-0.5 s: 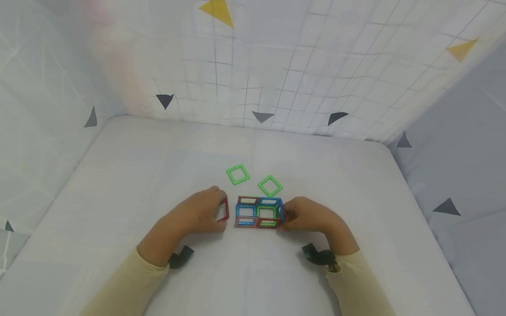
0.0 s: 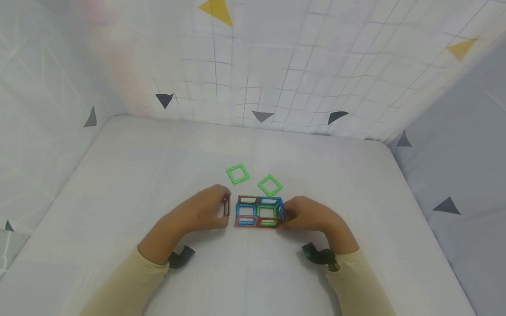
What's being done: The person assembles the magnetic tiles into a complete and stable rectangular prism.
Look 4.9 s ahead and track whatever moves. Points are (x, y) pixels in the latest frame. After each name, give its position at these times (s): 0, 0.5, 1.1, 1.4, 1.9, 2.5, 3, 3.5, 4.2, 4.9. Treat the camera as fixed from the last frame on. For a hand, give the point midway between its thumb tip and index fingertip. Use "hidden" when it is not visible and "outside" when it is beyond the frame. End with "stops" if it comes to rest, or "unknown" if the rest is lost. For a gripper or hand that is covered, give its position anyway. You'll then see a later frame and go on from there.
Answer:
green square magnetic tile: (270, 185) (270, 185) (270, 185) (270, 185) (270, 185) (270, 186) (275, 187) (279, 187) (272, 185) (249, 204)
left hand: (233, 209) (237, 210) (241, 211) (242, 211) stops
right hand: (283, 226) (284, 226) (284, 226) (285, 226) (290, 197) (282, 190) (286, 195) (288, 192) (281, 191) (258, 208)

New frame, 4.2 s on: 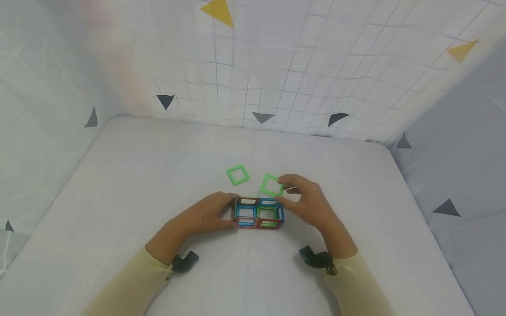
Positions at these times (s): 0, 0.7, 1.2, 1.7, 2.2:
green square magnetic tile: (272, 186) (249, 205) stops
right hand: (282, 191) (259, 208) (257, 208) (255, 207) (260, 202)

